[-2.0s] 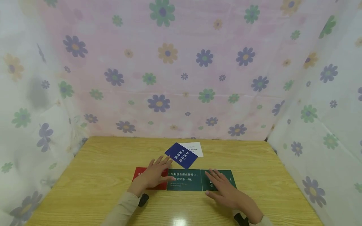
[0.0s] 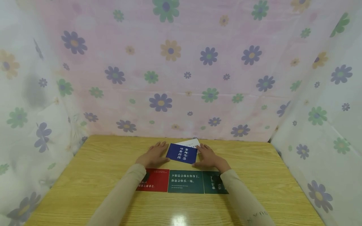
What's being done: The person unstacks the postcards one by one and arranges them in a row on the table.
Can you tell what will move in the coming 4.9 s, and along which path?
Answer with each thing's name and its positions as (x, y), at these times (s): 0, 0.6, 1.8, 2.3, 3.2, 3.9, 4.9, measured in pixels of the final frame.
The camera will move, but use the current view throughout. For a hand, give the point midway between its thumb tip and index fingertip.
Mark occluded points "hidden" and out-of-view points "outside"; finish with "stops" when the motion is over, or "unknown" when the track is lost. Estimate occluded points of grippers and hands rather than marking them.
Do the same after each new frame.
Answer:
blue postcard: (182, 153) (183, 155) (183, 156) (183, 155) (185, 156) (193, 166) (213, 180)
left hand: (165, 152) (167, 155) (167, 154) (167, 154) (167, 156) (175, 165) (194, 179)
right hand: (191, 155) (192, 155) (193, 156) (193, 155) (196, 157) (204, 167) (225, 182)

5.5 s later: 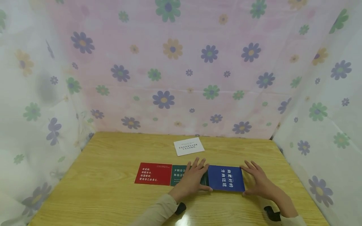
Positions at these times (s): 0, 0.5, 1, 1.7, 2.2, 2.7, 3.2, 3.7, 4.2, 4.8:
blue postcard: (226, 178) (236, 181) (246, 179) (256, 178) stops
left hand: (207, 177) (217, 179) (227, 178) (238, 177) (239, 177) (237, 178) (226, 173) (201, 165) (180, 155) (174, 151)
right hand: (237, 180) (247, 184) (257, 182) (268, 180) (268, 180) (267, 179) (257, 178) (238, 175) (214, 162) (195, 153)

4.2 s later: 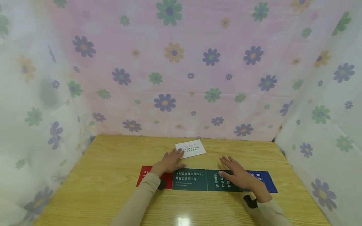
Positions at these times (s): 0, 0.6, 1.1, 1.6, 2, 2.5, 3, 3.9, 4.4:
left hand: (182, 158) (175, 153) (174, 153) (172, 151) stops
right hand: (216, 165) (197, 155) (197, 160) (200, 152) (199, 152) stops

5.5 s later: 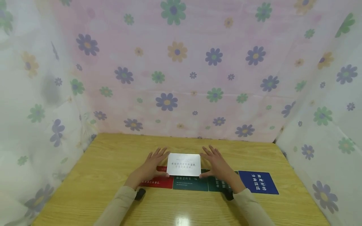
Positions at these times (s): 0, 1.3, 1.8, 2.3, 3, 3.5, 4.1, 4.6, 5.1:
white postcard: (184, 164) (167, 176) (160, 177) (151, 178) (139, 176) (131, 174) (124, 173) stops
left hand: (165, 163) (148, 175) (141, 176) (133, 179) (121, 175) (114, 174) (108, 170) stops
right hand: (195, 165) (180, 176) (173, 177) (166, 178) (152, 177) (144, 176) (138, 175) stops

